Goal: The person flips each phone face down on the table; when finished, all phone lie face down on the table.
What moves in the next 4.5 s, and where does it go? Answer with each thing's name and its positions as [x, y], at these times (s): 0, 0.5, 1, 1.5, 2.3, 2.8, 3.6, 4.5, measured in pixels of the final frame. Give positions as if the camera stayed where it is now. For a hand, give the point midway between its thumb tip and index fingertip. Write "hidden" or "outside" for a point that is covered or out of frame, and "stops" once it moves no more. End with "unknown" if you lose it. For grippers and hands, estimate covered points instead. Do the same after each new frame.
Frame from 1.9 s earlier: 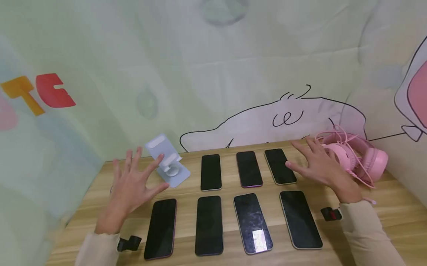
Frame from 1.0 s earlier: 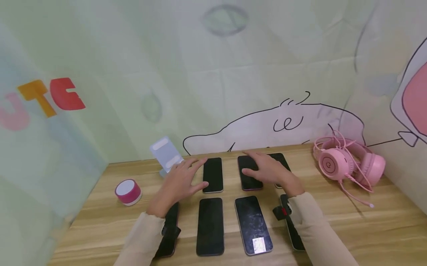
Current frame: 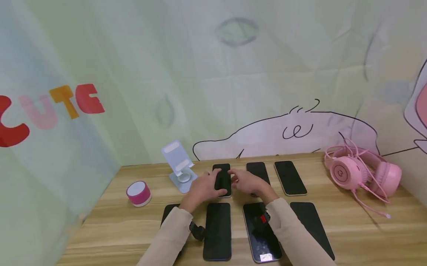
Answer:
left hand: [216, 179] [220, 179] [218, 176] [212, 172] [206, 176] [206, 181] [205, 184] [223, 179]
right hand: [222, 178] [223, 174] [225, 168] [222, 169] [222, 173] [222, 174] [221, 175] [243, 171]

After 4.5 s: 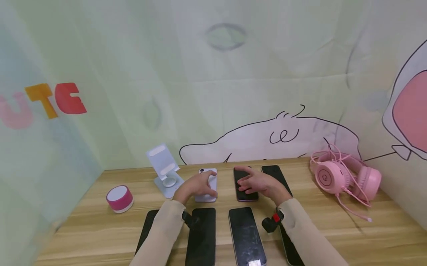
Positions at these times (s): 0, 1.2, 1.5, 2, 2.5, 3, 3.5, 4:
left hand: [210, 183] [233, 180] [233, 180] [234, 179] [234, 179] [236, 177] [237, 167] [233, 167]
right hand: [230, 174] [247, 175] [248, 175] [249, 174] [249, 171] [247, 168] [244, 167] [241, 169]

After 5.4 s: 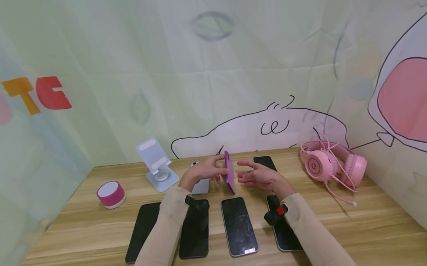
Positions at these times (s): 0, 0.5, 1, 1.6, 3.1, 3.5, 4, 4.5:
left hand: [220, 162] [218, 165] [218, 167] [217, 170] [220, 175] [222, 177] [231, 180] [240, 179]
right hand: [233, 168] [233, 169] [233, 170] [234, 171] [235, 174] [235, 174] [239, 174] [246, 171]

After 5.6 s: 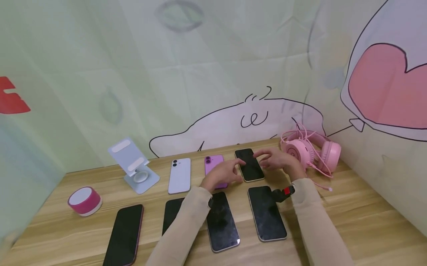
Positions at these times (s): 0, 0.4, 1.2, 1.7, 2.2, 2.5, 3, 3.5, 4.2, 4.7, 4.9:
pale yellow phone: [250, 165] [250, 165] [250, 164] [249, 162] [245, 161] [241, 162] [239, 161] [241, 163] [243, 163] stops
left hand: [236, 171] [239, 169] [239, 167] [239, 164] [238, 155] [234, 153] [230, 154] [227, 159] [229, 162] stops
right hand: [250, 160] [250, 161] [250, 160] [248, 155] [240, 153] [235, 155] [236, 160] [237, 161] [240, 160] stops

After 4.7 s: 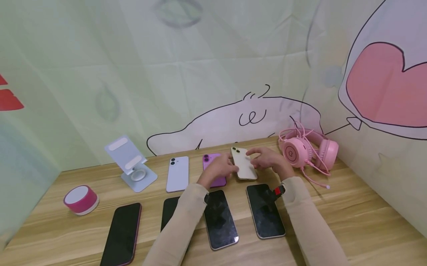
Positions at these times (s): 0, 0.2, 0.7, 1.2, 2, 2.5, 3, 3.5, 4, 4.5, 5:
left hand: [228, 163] [228, 164] [229, 166] [228, 169] [228, 172] [226, 165] [216, 166] [189, 173] [161, 187] [136, 204] [117, 218]
right hand: [240, 157] [240, 158] [241, 158] [241, 158] [241, 158] [238, 157] [230, 158] [213, 165] [190, 179] [169, 189] [147, 199]

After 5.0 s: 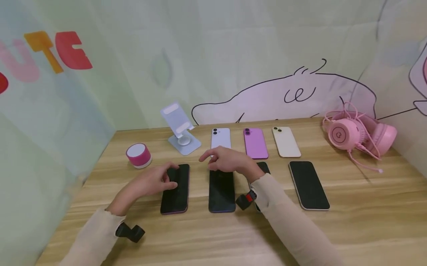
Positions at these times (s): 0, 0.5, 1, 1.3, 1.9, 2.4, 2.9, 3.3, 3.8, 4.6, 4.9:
pink-purple phone: [175, 189] [175, 189] [175, 189] [175, 189] [175, 187] [182, 184] [180, 180] [173, 182] [170, 185] [173, 189] [173, 189]
left hand: [171, 177] [171, 178] [170, 179] [171, 178] [172, 177] [176, 172] [176, 168] [169, 170] [159, 176] [164, 184] [162, 182]
right hand: [197, 164] [185, 176] [181, 179] [180, 177] [179, 176] [178, 166] [175, 163] [176, 168] [175, 181] [178, 181] [180, 180]

